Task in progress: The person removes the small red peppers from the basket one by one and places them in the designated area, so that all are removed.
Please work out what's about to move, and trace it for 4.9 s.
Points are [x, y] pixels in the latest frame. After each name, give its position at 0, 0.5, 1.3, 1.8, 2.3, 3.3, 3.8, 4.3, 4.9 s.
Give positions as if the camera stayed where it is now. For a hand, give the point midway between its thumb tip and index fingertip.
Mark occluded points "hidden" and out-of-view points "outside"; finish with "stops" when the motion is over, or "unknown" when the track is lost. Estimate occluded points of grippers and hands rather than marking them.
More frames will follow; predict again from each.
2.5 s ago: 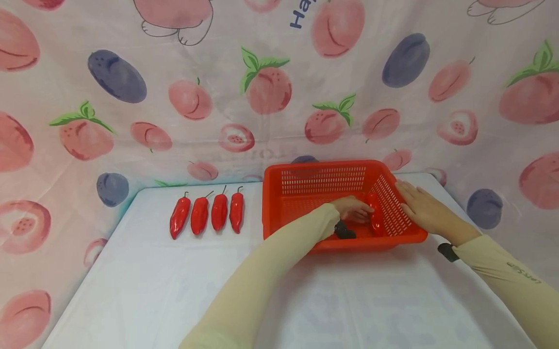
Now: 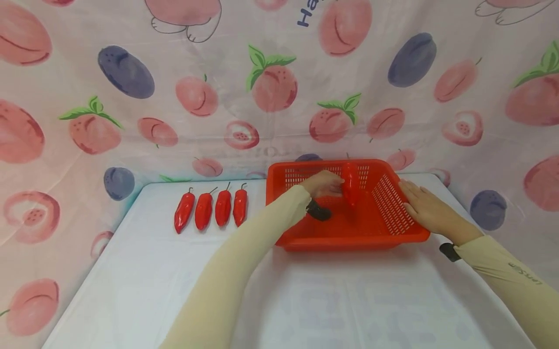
small red pepper: [350, 183] [333, 181] [292, 179] [249, 180] [209, 188] [170, 199] [161, 205] [163, 210] [165, 212]
left hand: [348, 184] [330, 179] [288, 177] [247, 178] [206, 184] [168, 196] [159, 203] [159, 208] [160, 210]

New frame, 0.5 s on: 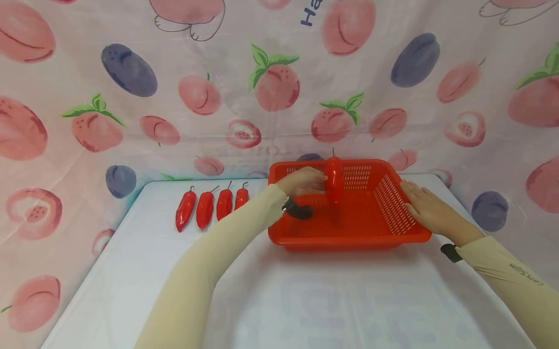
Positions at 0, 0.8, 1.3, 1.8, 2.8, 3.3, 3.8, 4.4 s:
small red pepper: [335, 180] [294, 179] [251, 179] [211, 186] [172, 197] [162, 203] [165, 208] [167, 210]
left hand: [332, 179] [290, 176] [249, 177] [208, 183] [169, 194] [160, 202] [161, 206] [162, 208]

